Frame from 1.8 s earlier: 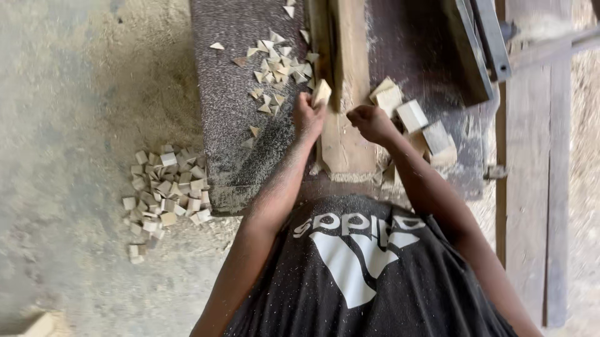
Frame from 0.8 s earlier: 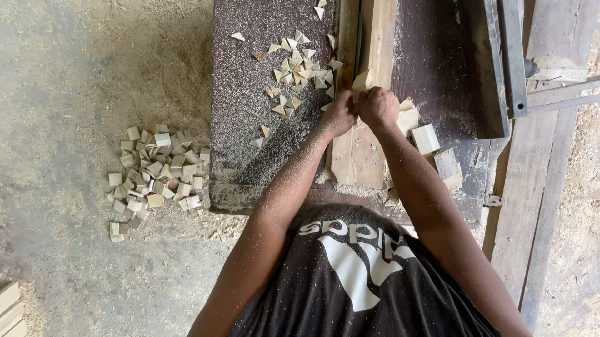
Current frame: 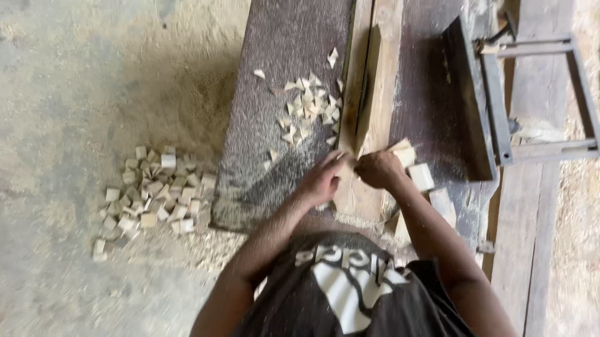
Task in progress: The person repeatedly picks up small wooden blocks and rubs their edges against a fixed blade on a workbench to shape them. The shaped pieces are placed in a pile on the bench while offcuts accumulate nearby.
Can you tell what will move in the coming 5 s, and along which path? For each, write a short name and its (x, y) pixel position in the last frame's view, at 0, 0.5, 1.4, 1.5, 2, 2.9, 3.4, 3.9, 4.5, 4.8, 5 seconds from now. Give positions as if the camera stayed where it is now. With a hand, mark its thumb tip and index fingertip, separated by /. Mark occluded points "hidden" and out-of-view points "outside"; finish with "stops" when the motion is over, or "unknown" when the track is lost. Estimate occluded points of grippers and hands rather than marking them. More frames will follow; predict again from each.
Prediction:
pale wooden block: (348, 165) (356, 146) (363, 112) (360, 115) (478, 182) hidden hidden hidden hidden hidden hidden
pale wooden block: (405, 156) (405, 156) (405, 156) (405, 156) (405, 156) (391, 173) (405, 135) (395, 127) (397, 106) (393, 152) (386, 169)
left hand: (335, 173)/(343, 154) (347, 151)/(346, 148) (358, 135)/(359, 123) (354, 142)/(352, 129) (372, 179)/(378, 165) (397, 165)/(392, 169) (384, 148)/(386, 139) (387, 152)/(389, 136) (376, 164)/(374, 149) (375, 171)/(383, 151) (380, 171)/(384, 160)
right hand: (360, 154)/(368, 159) (362, 156)/(367, 163) (363, 123)/(372, 130) (363, 122)/(370, 125) (485, 204)/(485, 209) (414, 177)/(410, 176) (410, 138)/(415, 149) (401, 135)/(407, 143) (397, 112)/(405, 118) (397, 154)/(405, 161) (403, 172)/(412, 164)

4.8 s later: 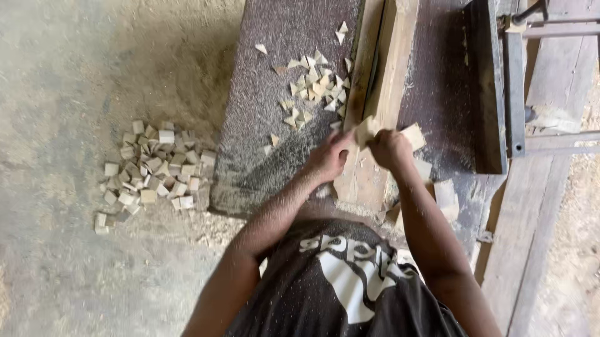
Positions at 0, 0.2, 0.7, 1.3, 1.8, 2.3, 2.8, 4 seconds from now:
pale wooden block: (366, 131) (355, 149) (364, 132) (368, 115) (367, 101) (475, 254) hidden hidden
pale wooden block: (412, 138) (412, 138) (412, 138) (412, 138) (412, 138) (419, 150) (416, 142) (385, 108)
left hand: (344, 150)/(353, 129) (348, 150)/(353, 139) (352, 144)/(352, 133) (355, 139)/(362, 119) (351, 148)/(356, 131) (395, 163)/(407, 152) (407, 139)/(410, 135) (376, 132)/(378, 118)
right hand: (368, 133)/(376, 141) (368, 153)/(379, 145) (366, 141)/(371, 148) (370, 124)/(375, 135) (368, 104)/(370, 113) (479, 257)/(483, 263) (443, 210)/(443, 206) (386, 119)/(392, 129)

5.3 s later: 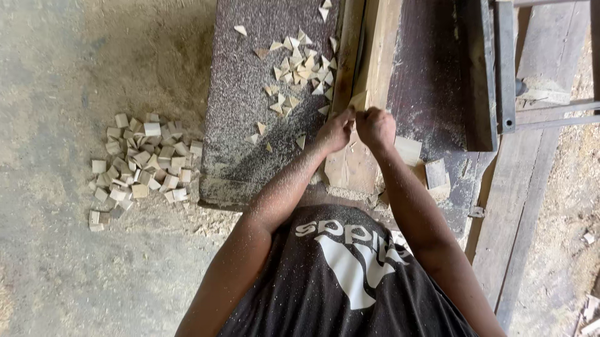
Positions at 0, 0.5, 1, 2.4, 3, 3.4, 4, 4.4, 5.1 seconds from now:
pale wooden block: (359, 101) (361, 93) (367, 82) hidden hidden hidden hidden hidden hidden
whitish wooden block: (408, 151) (408, 151) hidden (366, 113) (366, 81) (370, 68) (356, 115) (362, 102) (362, 67)
left hand: (349, 124)/(355, 114) (355, 116)/(360, 105) (334, 166)/(333, 145) (345, 132)/(344, 106) (358, 114)/(360, 92) (344, 134)/(347, 120) (343, 118)/(347, 117) (354, 124)/(359, 109) (344, 137)/(347, 130)
right hand: (361, 110)/(366, 121) (363, 104)/(369, 113) (363, 90)/(368, 98) (371, 114)/(373, 122) (369, 92)/(376, 104) (365, 84)/(372, 97) (363, 129)/(365, 139) (365, 114)/(369, 128) (360, 78)/(365, 85)

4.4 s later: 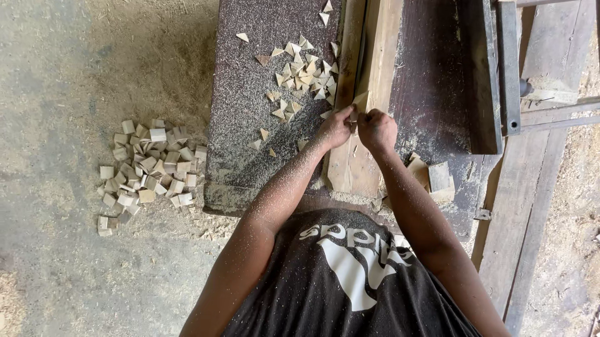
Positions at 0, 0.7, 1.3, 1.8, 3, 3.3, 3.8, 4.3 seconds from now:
whitish wooden block: (360, 102) (360, 67) (483, 308) hidden hidden hidden hidden hidden
dusty wooden block: hidden hidden (432, 208) (403, 174) (377, 81) (379, 71) (363, 149) (365, 107)
left hand: (352, 124)/(357, 108) (342, 135)/(345, 129) (419, 203)/(429, 187) (388, 168)/(391, 165) (369, 111)/(369, 95) (344, 146)/(348, 127) (359, 143)/(360, 141) (354, 125)/(358, 111)
right hand: (362, 113)/(367, 127) (358, 78)/(363, 85) (495, 306)/(499, 316) (419, 176)/(408, 184) (375, 94)/(383, 104) (375, 86)/(379, 90) (372, 149)/(382, 143) (368, 113)/(372, 125)

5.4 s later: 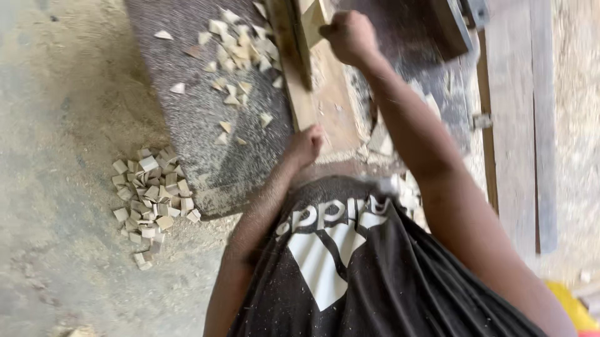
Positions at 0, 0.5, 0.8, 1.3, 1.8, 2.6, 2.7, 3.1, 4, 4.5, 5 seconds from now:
dusty wooden block: (314, 22) (466, 217) hidden hidden hidden hidden hidden hidden hidden hidden hidden
pale wooden block: hidden (395, 130) (382, 105) (307, 75) (307, 52) (308, 78) (305, 87) (299, 80) (302, 44) (382, 54) hidden
left hand: (317, 138)/(318, 132) (378, 136)/(400, 107) (389, 127)/(371, 95) (296, 95)/(292, 88) (310, 79)/(309, 65) (297, 115)/(295, 90) (295, 106)/(300, 82) (294, 84)/(300, 86) (307, 75)/(312, 71) (330, 123)/(329, 125) (382, 115)/(383, 90)
right hand: (326, 29)/(337, 36) (464, 198)/(472, 205) (385, 146)/(389, 134) (313, 80)/(318, 90) (310, 61)/(321, 72) (311, 68)/(321, 77) (314, 91)/(321, 93) (310, 94)/(317, 94) (307, 47)/(320, 55) (393, 79)/(398, 87) (442, 166)/(446, 160)

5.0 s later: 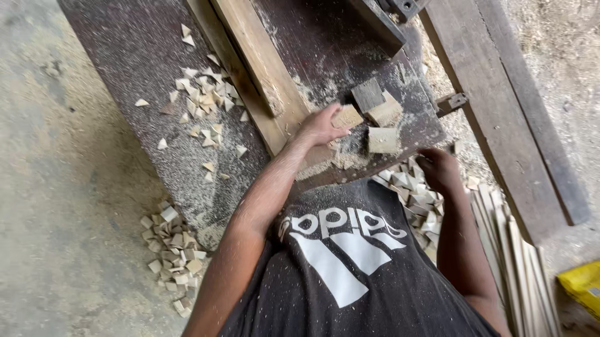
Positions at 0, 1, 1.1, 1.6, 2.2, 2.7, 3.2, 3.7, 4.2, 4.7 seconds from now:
tan wooden block: (347, 117) (248, 87) (252, 88) (237, 75) (254, 118) (248, 98) (244, 82) (430, 177) hidden hidden
grey-faced wooden block: (367, 95) (367, 95) (367, 95) (367, 95) (367, 95) (367, 95) (367, 95) (367, 95) (351, 102) (259, 92)
left hand: (343, 130)/(338, 107) (258, 112)/(253, 98) (257, 108)/(252, 93) (263, 148)/(255, 135) (251, 129)/(250, 127) (256, 118)/(250, 105) (273, 157)/(269, 146) (326, 126)/(330, 116) (344, 115)/(344, 109) (252, 126)/(252, 120)
right hand: (413, 162)/(417, 155) (250, 96)/(262, 102) (252, 93)/(261, 99) (245, 88)/(251, 96) (262, 129)/(273, 139) (248, 108)/(261, 110) (241, 93)/(248, 95) (440, 182)/(444, 185) (379, 138)/(382, 138) (270, 106)/(278, 109)

